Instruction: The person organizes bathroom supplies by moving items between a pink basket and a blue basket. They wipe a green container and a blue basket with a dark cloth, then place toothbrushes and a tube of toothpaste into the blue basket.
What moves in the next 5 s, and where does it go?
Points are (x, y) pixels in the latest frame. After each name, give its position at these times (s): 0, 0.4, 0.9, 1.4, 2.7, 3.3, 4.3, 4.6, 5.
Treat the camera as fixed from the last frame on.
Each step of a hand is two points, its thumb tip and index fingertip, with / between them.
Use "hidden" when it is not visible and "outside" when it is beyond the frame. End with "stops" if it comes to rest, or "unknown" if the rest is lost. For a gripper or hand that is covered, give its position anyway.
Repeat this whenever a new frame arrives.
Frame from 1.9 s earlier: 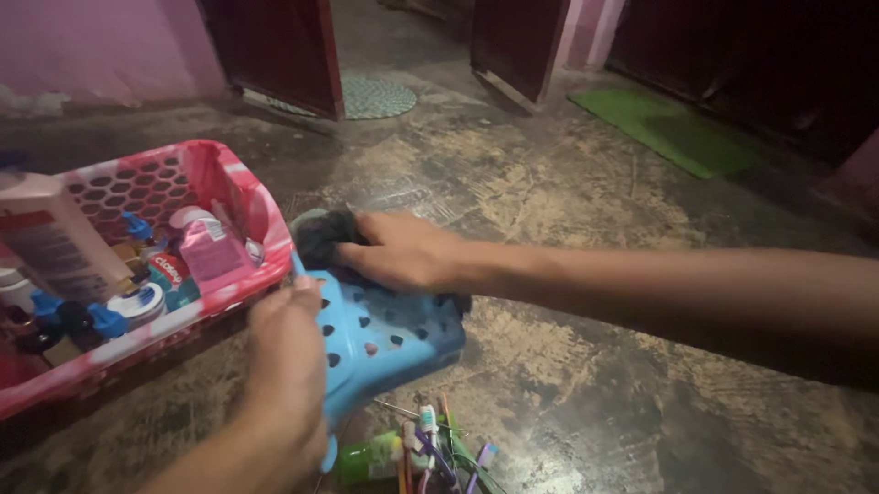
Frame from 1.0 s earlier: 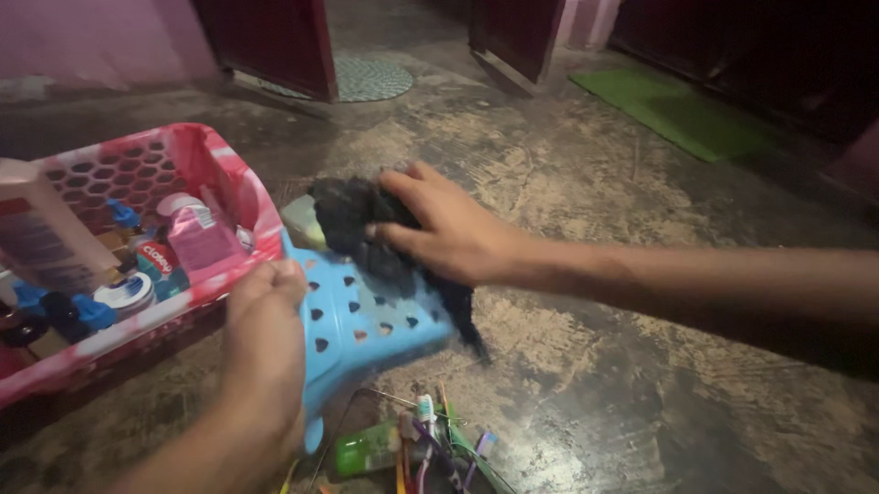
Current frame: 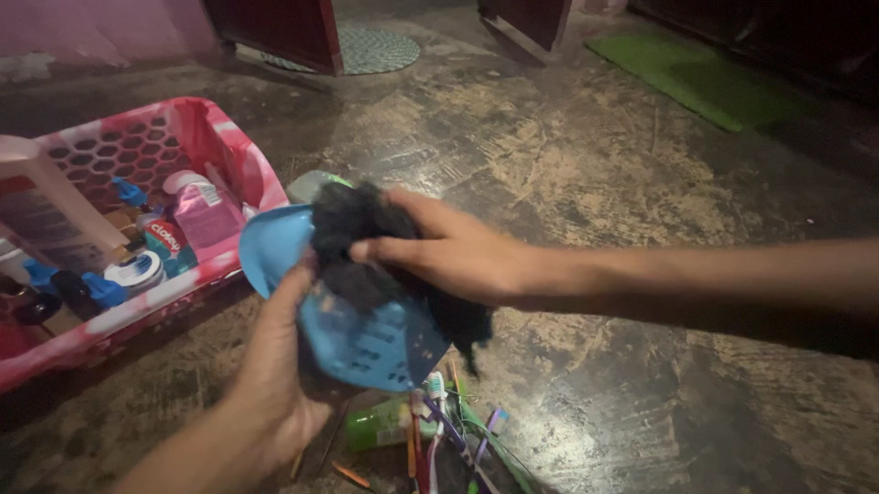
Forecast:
blue perforated plastic basket: (350, 309) (331, 271) (303, 216) (271, 225) (443, 352) (407, 331) (365, 212) (388, 311) (418, 349)
dark cloth: (378, 254) (224, 300) (352, 363) (438, 310) (427, 243) (429, 225) (396, 263) (435, 371) (450, 416)
left hand: (300, 246)/(367, 265) (267, 216)/(340, 215) (214, 192)/(298, 192) (201, 185)/(317, 202) (452, 392)/(326, 221) (397, 383)/(340, 220) (369, 289)/(319, 113) (356, 364)/(382, 209) (382, 383)/(413, 233)
right hand: (360, 254)/(362, 240) (319, 326)/(247, 291) (402, 390)/(396, 419) (494, 336)/(462, 339) (392, 220)/(379, 223) (433, 250)/(439, 205) (362, 233)/(333, 187) (351, 325)/(325, 297) (393, 374)/(379, 363)

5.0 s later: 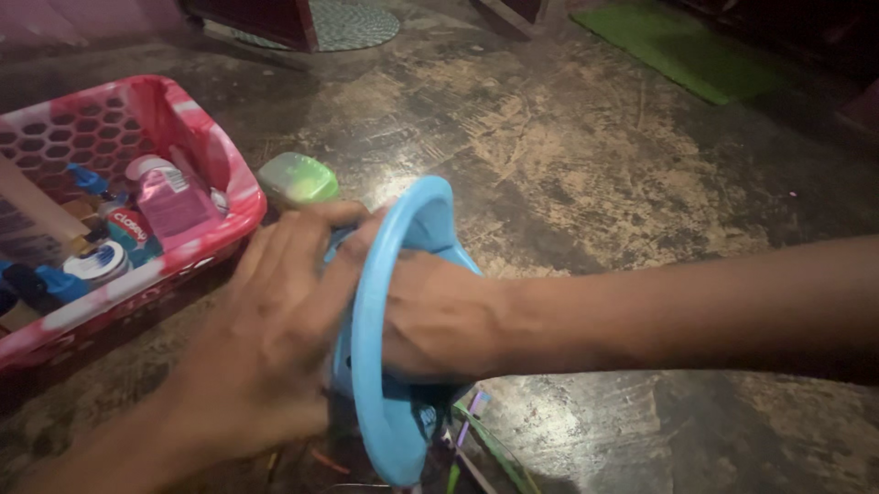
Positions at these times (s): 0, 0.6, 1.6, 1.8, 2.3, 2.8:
blue perforated plastic basket: (391, 329) (367, 270) (289, 225) (298, 269) (317, 232) (360, 322)
dark cloth: (429, 398) (353, 345) (367, 400) (349, 270) (346, 384) (251, 233)
left hand: (356, 366)/(383, 206) (305, 354)/(331, 210) (291, 330)/(148, 165) (325, 312)/(265, 175) (307, 317)/(249, 186) (319, 358)/(322, 276)
right hand: (369, 356)/(354, 345) (376, 369)/(343, 331) (432, 407)/(349, 403) (385, 291)/(325, 247) (399, 432)/(336, 383) (316, 282)/(242, 247)

